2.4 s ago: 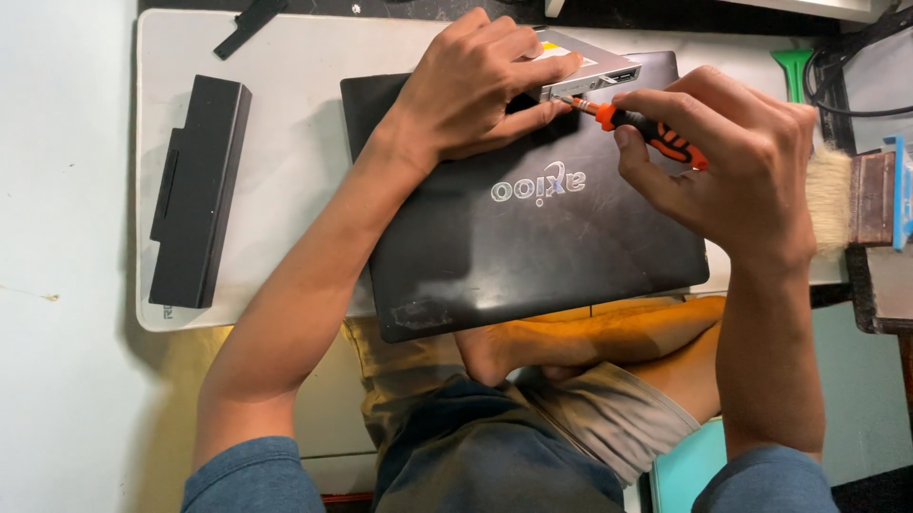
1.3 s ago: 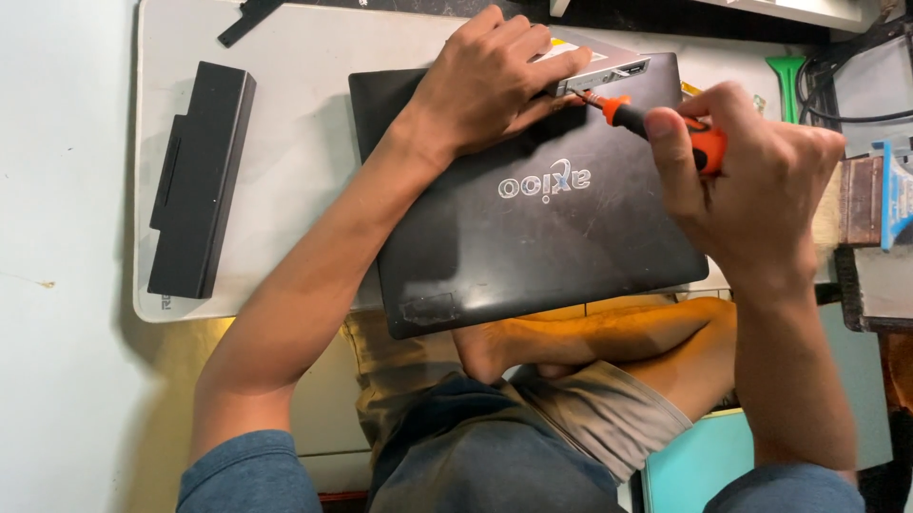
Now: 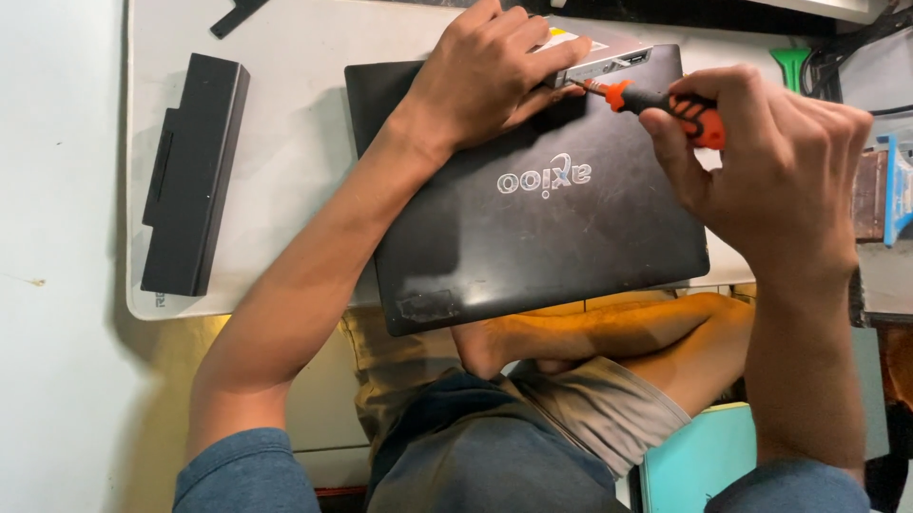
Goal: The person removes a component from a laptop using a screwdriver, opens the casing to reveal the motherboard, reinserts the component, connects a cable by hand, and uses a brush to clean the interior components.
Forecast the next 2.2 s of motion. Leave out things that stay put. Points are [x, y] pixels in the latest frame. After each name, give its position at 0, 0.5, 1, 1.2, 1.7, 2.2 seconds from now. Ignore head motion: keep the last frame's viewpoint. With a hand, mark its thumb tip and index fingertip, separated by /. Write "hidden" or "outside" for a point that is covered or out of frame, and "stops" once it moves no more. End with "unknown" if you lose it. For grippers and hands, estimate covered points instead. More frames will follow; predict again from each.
silver optical disc drive: [585, 53] [583, 51] [570, 51] [570, 49] [568, 50] [573, 72]
orange and black screwdriver: [649, 105] [643, 122] [630, 128] [628, 127] [622, 116] [638, 180]
left hand: [581, 89]/[575, 47] [576, 88]/[575, 47] [572, 83]/[571, 57] [575, 86]/[574, 54] [589, 91]/[574, 56] [607, 117]/[594, 93]
right hand: [646, 107]/[696, 95] [616, 123]/[677, 133] [604, 113]/[668, 141] [602, 117]/[655, 140] [614, 105]/[648, 132] [635, 180]/[630, 156]

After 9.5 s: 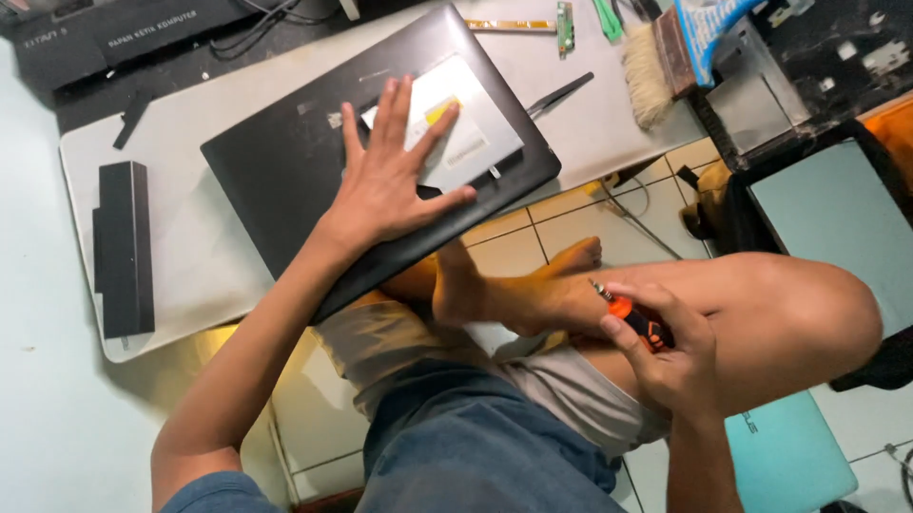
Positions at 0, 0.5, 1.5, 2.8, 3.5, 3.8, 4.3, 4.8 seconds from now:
silver optical disc drive: [449, 128] [434, 107] [313, 39] [230, 4] outside outside outside outside
orange and black screwdriver: [633, 318] [640, 296] [572, 116] [563, 88] [599, 66] stops
left hand: [477, 194]/[458, 97] [457, 172]/[447, 82] [283, 106]/[312, 25] [157, 52]/[260, 11] outside outside outside outside
right hand: [611, 312]/[617, 282] [624, 291]/[626, 270] [531, 95]/[536, 61] [531, 66]/[534, 45] outside outside outside outside

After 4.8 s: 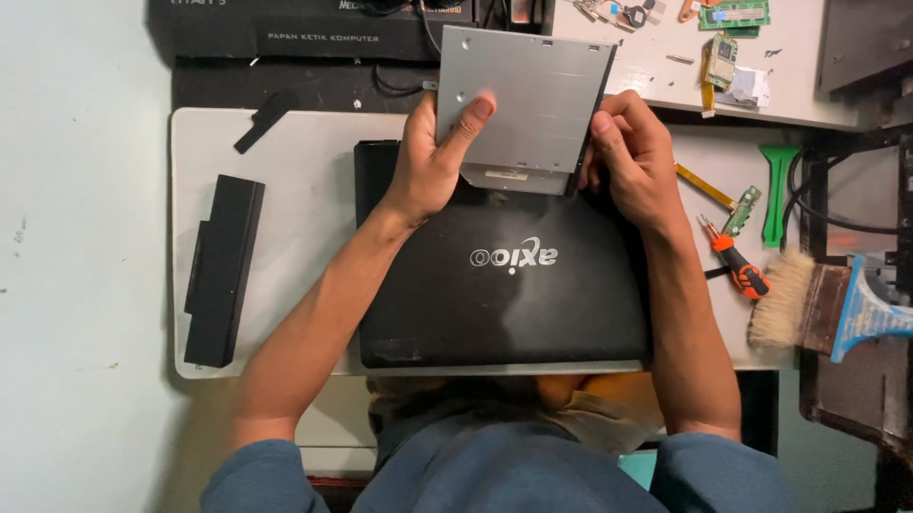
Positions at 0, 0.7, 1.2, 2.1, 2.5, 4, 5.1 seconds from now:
silver optical disc drive: [522, 108] [574, 131] [597, 152] [572, 141] [581, 164] [379, 472] [310, 448]
left hand: [490, 103]/[489, 116] [513, 150]/[520, 122] [538, 182]/[553, 162] [530, 166]/[549, 161] [523, 197]/[574, 199] [391, 438]/[371, 390] [340, 407]/[355, 348]
right hand: [601, 115]/[601, 134] [607, 132]/[625, 83] [605, 144]/[653, 61] [618, 137]/[629, 67] [622, 183]/[621, 94] [495, 387]/[497, 327] unknown

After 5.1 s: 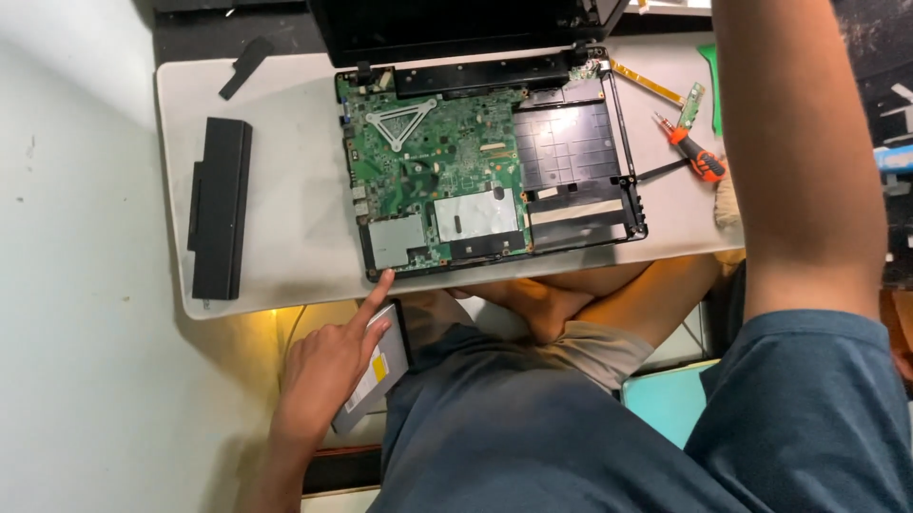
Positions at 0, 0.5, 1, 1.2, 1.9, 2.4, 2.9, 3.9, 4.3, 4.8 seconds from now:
silver optical disc drive: [371, 370] [378, 368] [479, 286] [557, 210] [745, 120] [722, 123] [699, 114] [653, 121] [644, 129] [636, 132]
left hand: [388, 330]/[387, 274] [392, 327]/[388, 278] [492, 243]/[499, 226] [585, 148]/[568, 146] [565, 184]/[550, 118] [633, 205]/[594, 185] [622, 247]/[625, 175] [635, 255]/[629, 185] [629, 251]/[622, 199] [558, 189]/[546, 130]

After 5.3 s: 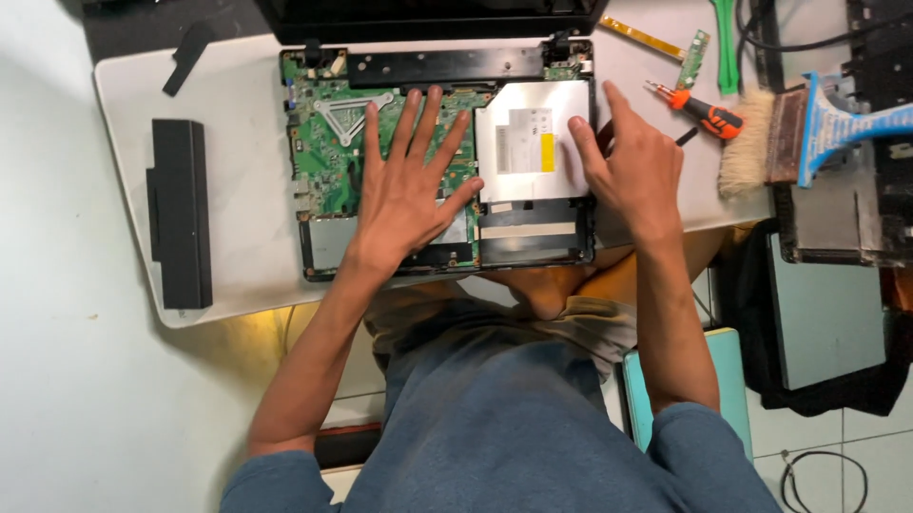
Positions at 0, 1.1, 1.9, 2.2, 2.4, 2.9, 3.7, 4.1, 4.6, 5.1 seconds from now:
black tweezers: [685, 138] [685, 138] [685, 138] [685, 138] [685, 138] [685, 152] [657, 30] [618, 47] [600, 63] [594, 58]
left hand: [484, 180]/[469, 107] [498, 202]/[478, 116] [491, 183]/[449, 103] [490, 201]/[497, 142] [500, 196]/[495, 152] [534, 74]/[520, 59] [532, 66]/[545, 30] [527, 81]/[547, 44] [527, 84]/[548, 46] [531, 78]/[546, 47]
right hand: [574, 123]/[605, 82] [541, 156]/[595, 75] [596, 148]/[585, 150] [683, 128]/[665, 109] [710, 164]/[687, 135] [690, 118]/[682, 93] [668, 41]/[640, 49] [603, 49]/[607, 51] [579, 64]/[584, 59] [578, 64]/[583, 56]

